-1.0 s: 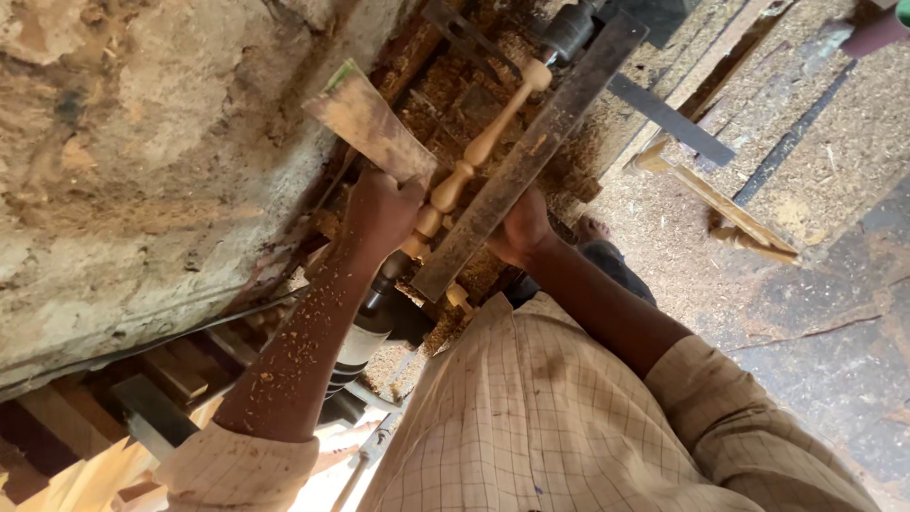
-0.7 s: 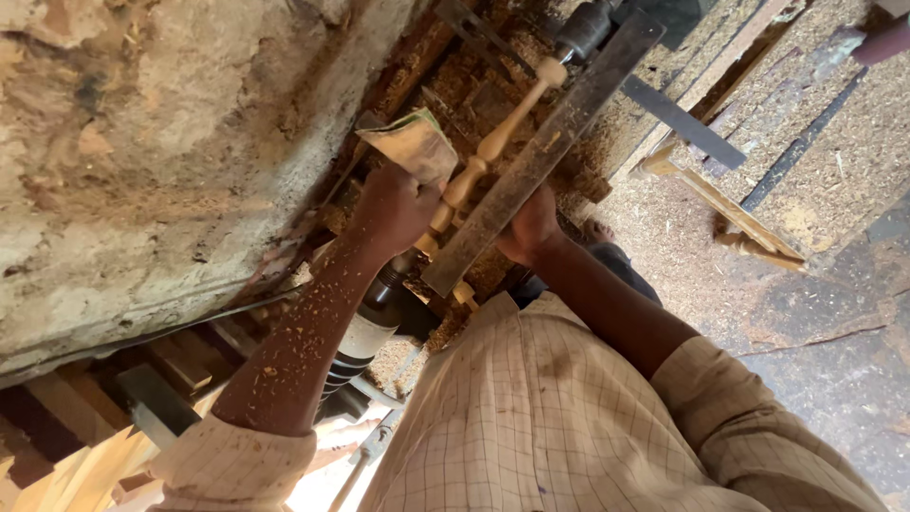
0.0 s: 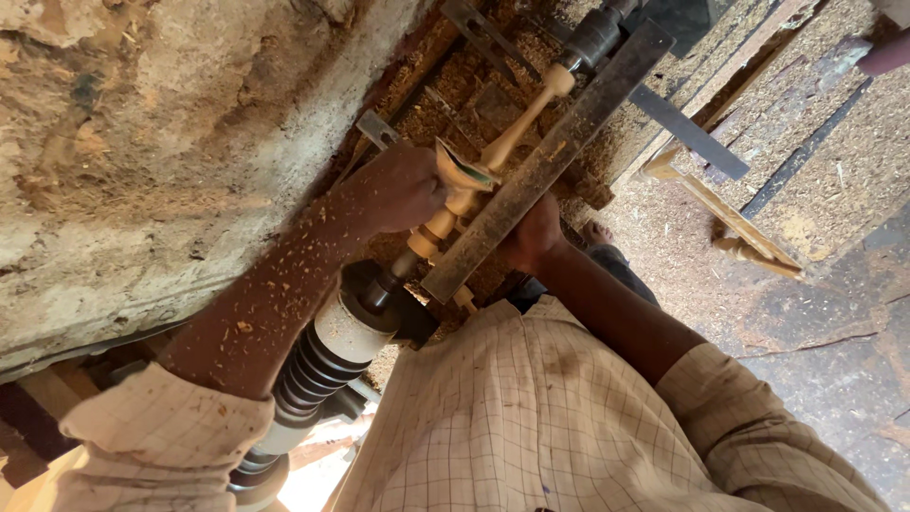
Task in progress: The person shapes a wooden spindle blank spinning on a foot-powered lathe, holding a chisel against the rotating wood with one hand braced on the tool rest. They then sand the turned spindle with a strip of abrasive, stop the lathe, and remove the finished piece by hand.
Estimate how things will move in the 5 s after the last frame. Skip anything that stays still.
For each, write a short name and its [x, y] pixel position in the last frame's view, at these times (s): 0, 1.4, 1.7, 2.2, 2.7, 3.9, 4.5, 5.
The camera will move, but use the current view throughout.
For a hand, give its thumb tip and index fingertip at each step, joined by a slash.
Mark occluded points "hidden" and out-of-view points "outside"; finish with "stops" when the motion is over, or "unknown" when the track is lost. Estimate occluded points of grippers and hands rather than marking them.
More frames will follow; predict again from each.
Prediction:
folded sandpaper sheet: [464, 169] [438, 159] [473, 161] [437, 55] [481, 191] [476, 229] [464, 247] [451, 252]
left hand: [442, 190]/[451, 183] [451, 190]/[446, 187] [463, 181]/[452, 186] [459, 106]/[447, 119] [443, 175]/[422, 122] [490, 202]/[485, 218] [474, 217]/[470, 220] [462, 214]/[464, 229]
right hand: [521, 167]/[486, 186] [522, 172]/[492, 181] [527, 168]/[494, 175] [614, 174]/[605, 143] [507, 209]/[474, 186] [455, 259]/[475, 255] [456, 270]/[469, 262] [471, 282]/[461, 228]

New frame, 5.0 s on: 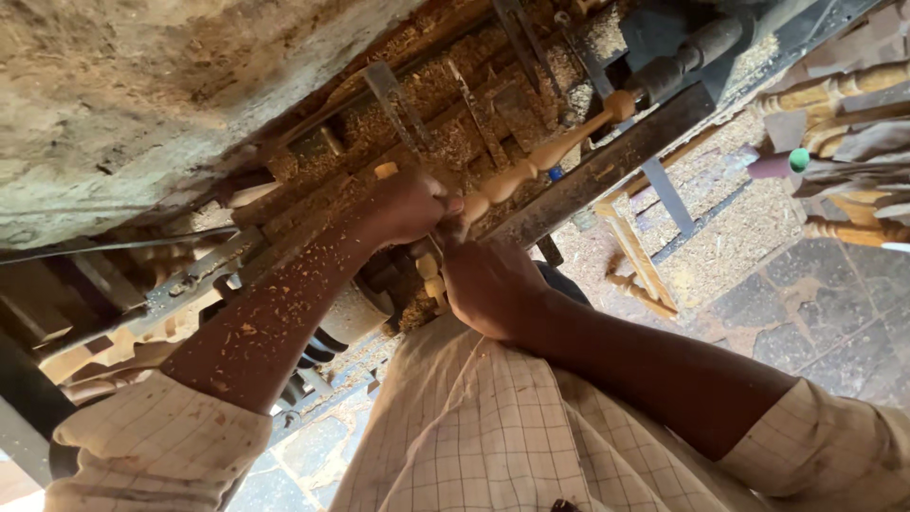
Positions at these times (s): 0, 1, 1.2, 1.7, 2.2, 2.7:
folded sandpaper sheet: [439, 239] [607, 238] [561, 227] [454, 123] [454, 123] hidden
metal turning chisel: [549, 250] [549, 250] [549, 250] [549, 250] [552, 226] [575, 236]
left hand: [460, 203]/[454, 218] [474, 177]/[458, 189] [495, 162]/[480, 168] [521, 143]/[502, 147] [537, 146]/[512, 153] [484, 434]/[474, 415]
right hand: [466, 275]/[462, 218] [639, 294]/[634, 267] [583, 241]/[574, 213] [678, 193]/[703, 152] [545, 231]/[530, 238] [583, 273]/[580, 270]

